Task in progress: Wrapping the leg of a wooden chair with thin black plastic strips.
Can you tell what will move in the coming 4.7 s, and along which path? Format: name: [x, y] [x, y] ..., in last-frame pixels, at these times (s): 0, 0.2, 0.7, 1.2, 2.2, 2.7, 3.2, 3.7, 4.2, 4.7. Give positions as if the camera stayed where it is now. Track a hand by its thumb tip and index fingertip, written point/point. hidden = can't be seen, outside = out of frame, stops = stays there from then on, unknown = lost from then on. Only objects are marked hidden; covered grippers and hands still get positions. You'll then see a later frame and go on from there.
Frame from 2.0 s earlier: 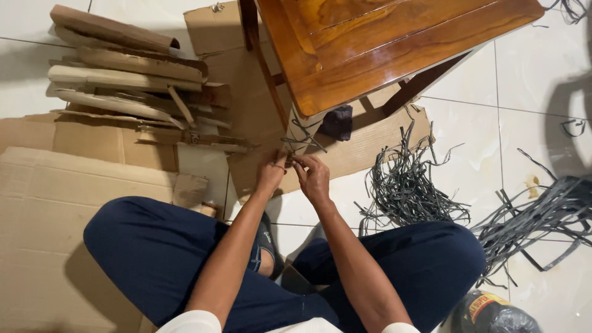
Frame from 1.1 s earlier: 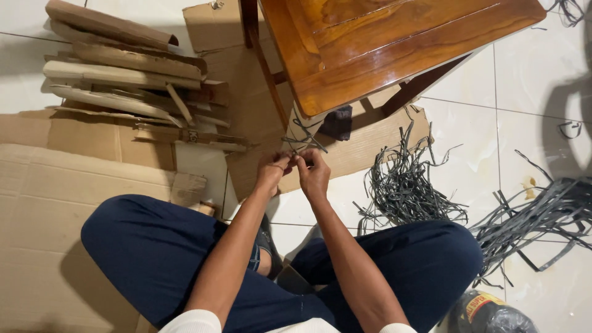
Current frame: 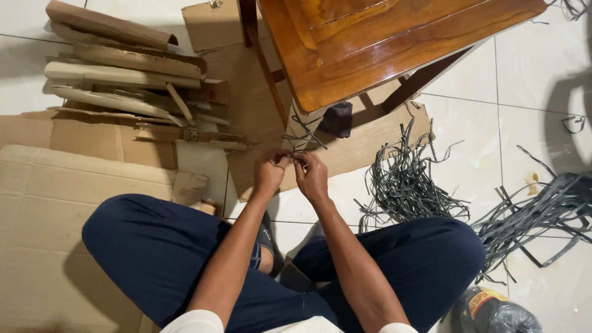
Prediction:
thin black plastic strip: [292, 154] [295, 152] [297, 148] [297, 146] stops
thin black plastic strip: hidden hidden hidden hidden hidden hidden [382, 210] [399, 197] [369, 177] [336, 173]
left hand: [289, 159]/[289, 155] [290, 157]/[288, 154] [293, 151]/[288, 160] [291, 159]/[293, 155] [318, 180]/[316, 178] [341, 191]/[339, 190] [349, 196]/[349, 196] [364, 191]/[364, 187] [362, 176]/[366, 181] [334, 170]/[333, 171]
right hand: [295, 161]/[294, 157] [301, 158]/[303, 157] [308, 148]/[307, 148] [307, 145]/[308, 146] [357, 165]/[355, 164] [371, 195]/[378, 193] [392, 205]/[398, 202] [414, 183]/[413, 181] [375, 173]/[373, 168] [344, 169]/[343, 162]

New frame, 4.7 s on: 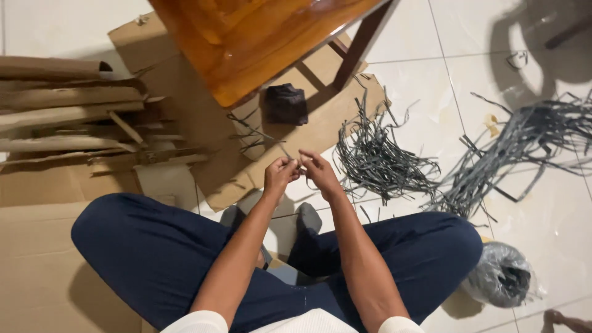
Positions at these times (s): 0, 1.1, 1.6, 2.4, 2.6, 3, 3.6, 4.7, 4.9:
thin black plastic strip: [296, 164] [274, 156] [262, 158] [256, 159] [254, 152] [252, 155] [256, 167] stops
left hand: [295, 161]/[294, 163] [240, 156]/[240, 146] [236, 154]/[229, 144] [231, 156]/[230, 160] [233, 159]/[235, 163] [243, 161]/[244, 167] [257, 173]/[256, 170] [259, 176]/[259, 172] [258, 178]/[259, 173]
right hand: [301, 158]/[300, 151] [291, 159]/[291, 160] [271, 138]/[272, 139] [263, 144]/[266, 149] [265, 147]/[268, 151] [256, 161]/[258, 164] [257, 171]/[258, 174] [250, 168]/[252, 169] [252, 168]/[253, 169]

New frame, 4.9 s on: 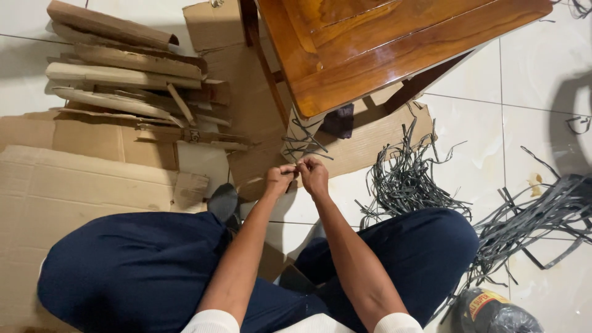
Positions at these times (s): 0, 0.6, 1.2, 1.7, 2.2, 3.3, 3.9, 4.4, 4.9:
left hand: [295, 175]/[296, 169] [281, 169]/[281, 167] [286, 163]/[287, 163] [287, 161]/[286, 161] [286, 170]/[286, 175] [271, 161]/[269, 164] [271, 159]/[268, 159] [276, 173]/[276, 177] [291, 173]/[294, 173]
right hand: [297, 164]/[297, 165] [293, 165]/[292, 166] [291, 166]/[291, 166] [292, 165]/[292, 165] [291, 168]/[288, 164] [304, 165]/[306, 166] [309, 163]/[310, 162] [302, 167]/[298, 164] [299, 172]/[297, 171]

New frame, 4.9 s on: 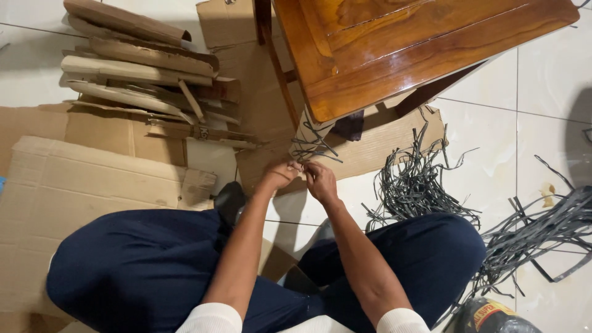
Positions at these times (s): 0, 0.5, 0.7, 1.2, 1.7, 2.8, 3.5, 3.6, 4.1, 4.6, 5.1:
left hand: [297, 172]/[299, 172] [295, 161]/[294, 161] [294, 160]/[292, 162] [296, 162]/[294, 163] [296, 161]/[295, 163] [293, 156]/[290, 155] [297, 156]/[295, 153] [299, 160]/[296, 158] [301, 156]/[297, 161] [305, 176]/[302, 178] [325, 188]/[324, 189]
right hand: [304, 171]/[303, 169] [297, 168]/[297, 164] [297, 169]/[297, 165] [297, 168]/[296, 168] [301, 164]/[303, 159] [303, 164]/[305, 163] [303, 169]/[304, 171] [301, 171]/[302, 172] [303, 185]/[304, 184] [329, 192]/[330, 190] [361, 202]/[370, 198]

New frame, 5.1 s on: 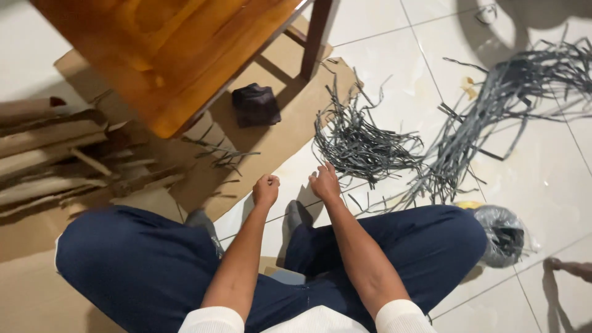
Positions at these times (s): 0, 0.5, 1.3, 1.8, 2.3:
thin black plastic strip: hidden [332, 181] [313, 146] [294, 126] [267, 93]
left hand: [276, 180]/[276, 180] [288, 181]/[287, 181] [298, 170]/[296, 167] [269, 179]/[268, 176] [159, 153]/[152, 148]
right hand: [311, 177]/[319, 169] [333, 182]/[335, 174] [314, 145]/[317, 142] [297, 129]/[301, 126] [277, 100]/[276, 95]

